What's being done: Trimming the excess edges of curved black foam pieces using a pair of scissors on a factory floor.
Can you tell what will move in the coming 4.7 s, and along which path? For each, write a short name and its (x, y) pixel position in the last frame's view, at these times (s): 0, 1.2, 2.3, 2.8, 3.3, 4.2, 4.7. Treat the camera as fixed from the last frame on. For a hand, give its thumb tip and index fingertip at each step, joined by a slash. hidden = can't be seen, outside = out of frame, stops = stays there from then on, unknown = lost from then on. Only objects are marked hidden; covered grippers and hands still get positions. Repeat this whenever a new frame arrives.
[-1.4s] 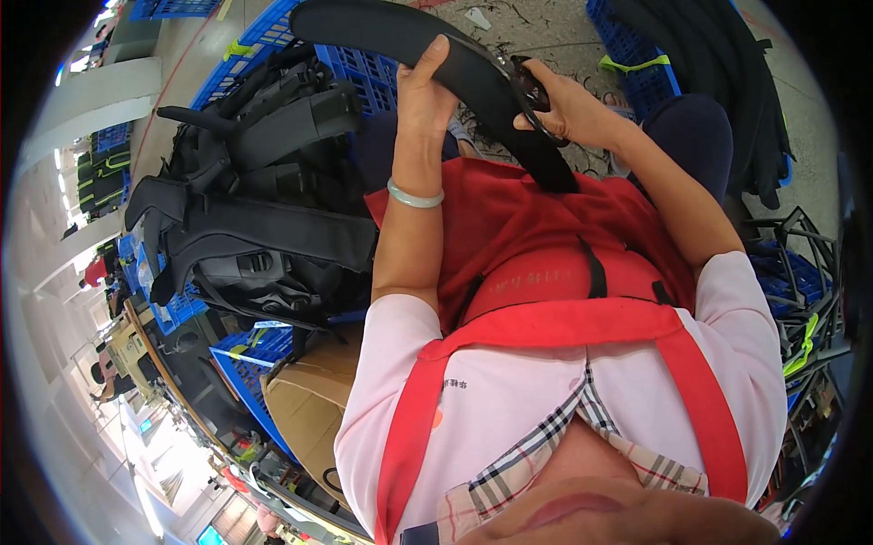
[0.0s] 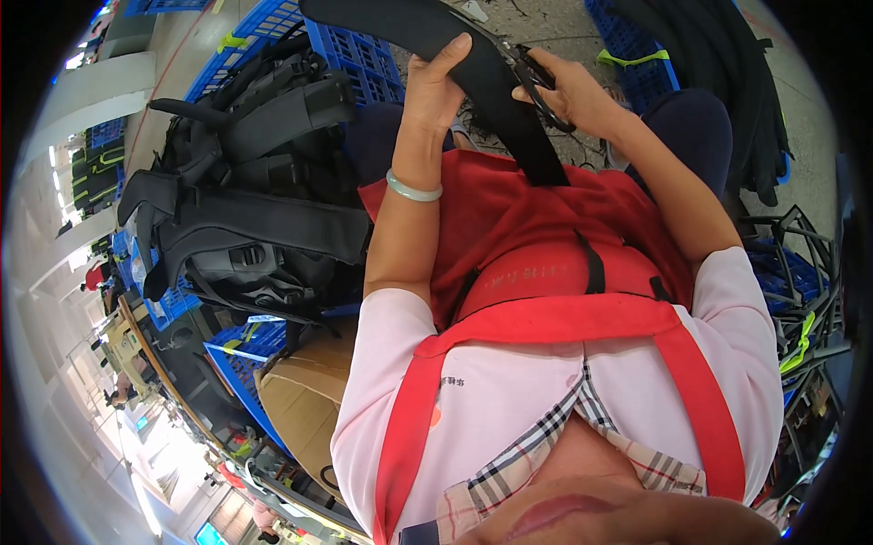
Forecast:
black-handled scissors: (527, 74) (529, 66) (531, 64) (546, 32) (549, 55) (703, 55) (663, 82)
curved black foam piece: (471, 57) (476, 60) (487, 65) (488, 29) (507, 52) (565, 14) (507, 40)
left hand: (464, 44)/(458, 30) (465, 42)/(455, 29) (478, 47)/(470, 35) (528, 42)/(515, 28) (458, 30)/(457, 17) (466, 38)/(483, 33) (496, 45)/(493, 32)
right hand: (515, 88)/(528, 71) (517, 88)/(533, 66) (517, 86)/(533, 70) (525, 55)/(542, 49) (531, 79)/(549, 75) (695, 31)/(686, 25) (664, 55)/(661, 56)

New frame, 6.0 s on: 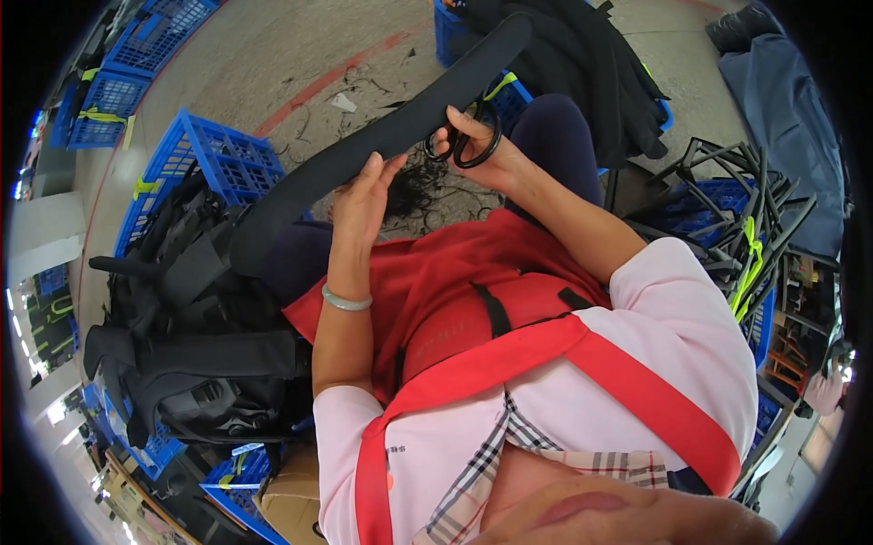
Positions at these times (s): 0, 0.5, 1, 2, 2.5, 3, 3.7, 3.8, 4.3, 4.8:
black-handled scissors: (471, 125) (495, 91) (613, 19) (409, 75) (142, 335) (227, 284) (423, 211) (418, 217) (388, 137) (399, 148)
curved black foam piece: (375, 142) (402, 122) (558, 64) hidden hidden hidden hidden hidden hidden hidden
curved black foam piece: (184, 277) (184, 277) (184, 277) (184, 277) (184, 277) (169, 294) (354, 113) (390, 97) (339, 136) (318, 142)
left hand: (374, 156)/(374, 137) (413, 164)/(415, 145) (419, 174)/(423, 162) (435, 161)/(438, 150) (425, 161)/(414, 126) (330, 158)/(334, 135) (373, 179)/(363, 144) (386, 169)/(376, 138) (335, 165)/(338, 152) (342, 166)/(333, 157)
right hand: (451, 110)/(446, 112) (478, 79)/(470, 88) outside (397, 98)/(406, 88) (154, 318)/(131, 316) (236, 275)/(207, 274) (444, 209)/(433, 193) (428, 227)/(421, 208) (367, 164)/(369, 160) (376, 178)/(385, 165)

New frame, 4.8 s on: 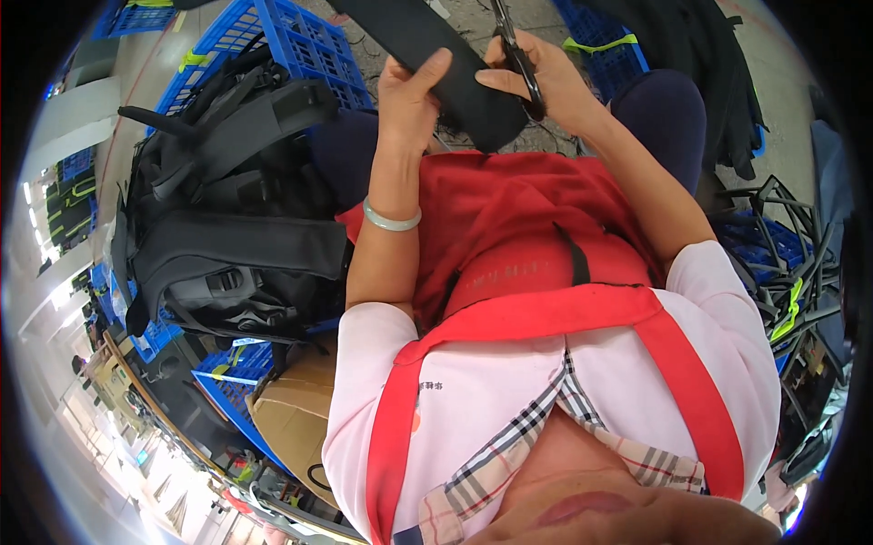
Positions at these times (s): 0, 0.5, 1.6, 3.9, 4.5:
black-handled scissors: (516, 54) (547, 105) (539, 120) stops
curved black foam piece: (409, 30) (377, 30) (380, 29) (405, 36) (408, 43)
left hand: (444, 55)/(434, 44) (444, 65)/(432, 50) (452, 76)/(438, 53) (467, 80)/(458, 64) (465, 85)/(459, 64)
right hand: (482, 78)/(494, 68) (541, 143)/(537, 108) (534, 165)/(540, 119) (524, 141)/(532, 116) (517, 154)/(533, 127)

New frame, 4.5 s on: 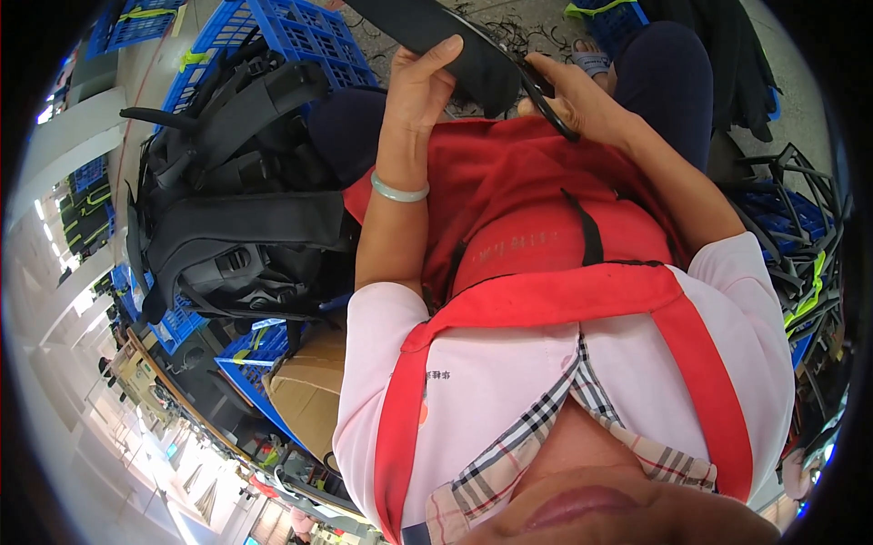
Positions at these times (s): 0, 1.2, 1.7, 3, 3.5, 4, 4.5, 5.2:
black-handled scissors: (529, 79) (506, 66) (510, 64) (520, 78) (532, 79) (526, 82) stops
curved black foam piece: (398, 16) (373, 8) (384, 9) (368, 11) (365, 14) (364, 12) (365, 10) (376, 10)
left hand: (453, 46)/(444, 27) (424, 37)/(416, 24) (446, 42)/(437, 30) (415, 32)/(407, 16) (404, 32)/(394, 21) (405, 30)/(395, 17) (406, 32)/(396, 20) (419, 32)/(411, 21)
right hand: (514, 111)/(532, 85) (506, 107)/(508, 58) (504, 95)/(517, 72) (521, 117)/(525, 76) (533, 119)/(532, 87) (521, 121)/(522, 79) (521, 118)/(516, 85) (511, 115)/(520, 82)

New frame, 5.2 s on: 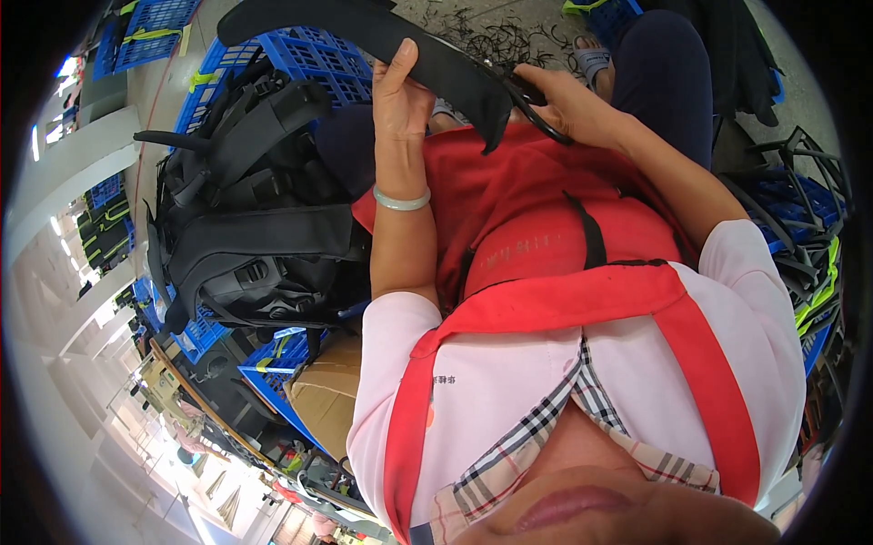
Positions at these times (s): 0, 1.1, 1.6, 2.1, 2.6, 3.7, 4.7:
black-handled scissors: (518, 90) (494, 58) (495, 50) (499, 51) (489, 49) (484, 46) (491, 57)
left hand: (412, 45)/(403, 36) (412, 51)/(403, 40) (412, 39)/(403, 32) (420, 46)/(414, 35) (402, 43)/(393, 27) (395, 41)/(390, 21) (392, 42)/(385, 27)
right hand: (509, 120)/(517, 86) (504, 92)/(489, 56) (501, 86)/(495, 49) (512, 77)/(500, 43) (505, 85)/(494, 39) (502, 76)/(483, 26) (499, 75)/(490, 46)

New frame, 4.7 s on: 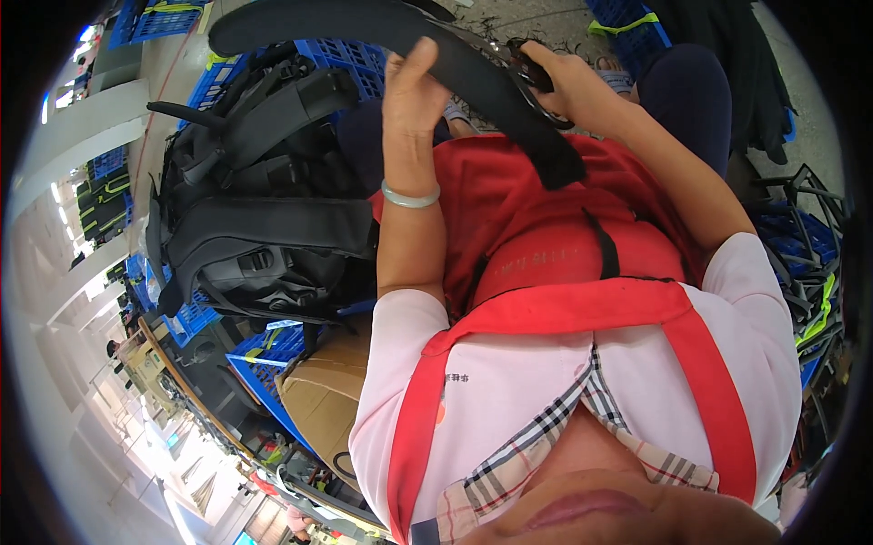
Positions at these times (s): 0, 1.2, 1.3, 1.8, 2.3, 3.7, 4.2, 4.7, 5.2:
curved black foam piece: (412, 30) (435, 51) (438, 53) (438, 54) (446, 56) (446, 60) (450, 52) (442, 44) (441, 55)
left hand: (432, 42)/(427, 25) (420, 48)/(400, 27) (423, 50)/(403, 29) (423, 48)/(405, 30) (434, 53)/(416, 34) (433, 54)/(414, 35) (444, 55)/(427, 36) (444, 51)/(428, 34) (432, 50)/(409, 29)
right hand: (529, 89)/(524, 59) (540, 83)/(522, 42) (542, 100)/(517, 50) (534, 107)/(520, 53) (528, 91)/(518, 54) (533, 111)/(526, 58) (519, 107)/(527, 65) (519, 97)/(535, 74) (505, 99)/(519, 62)

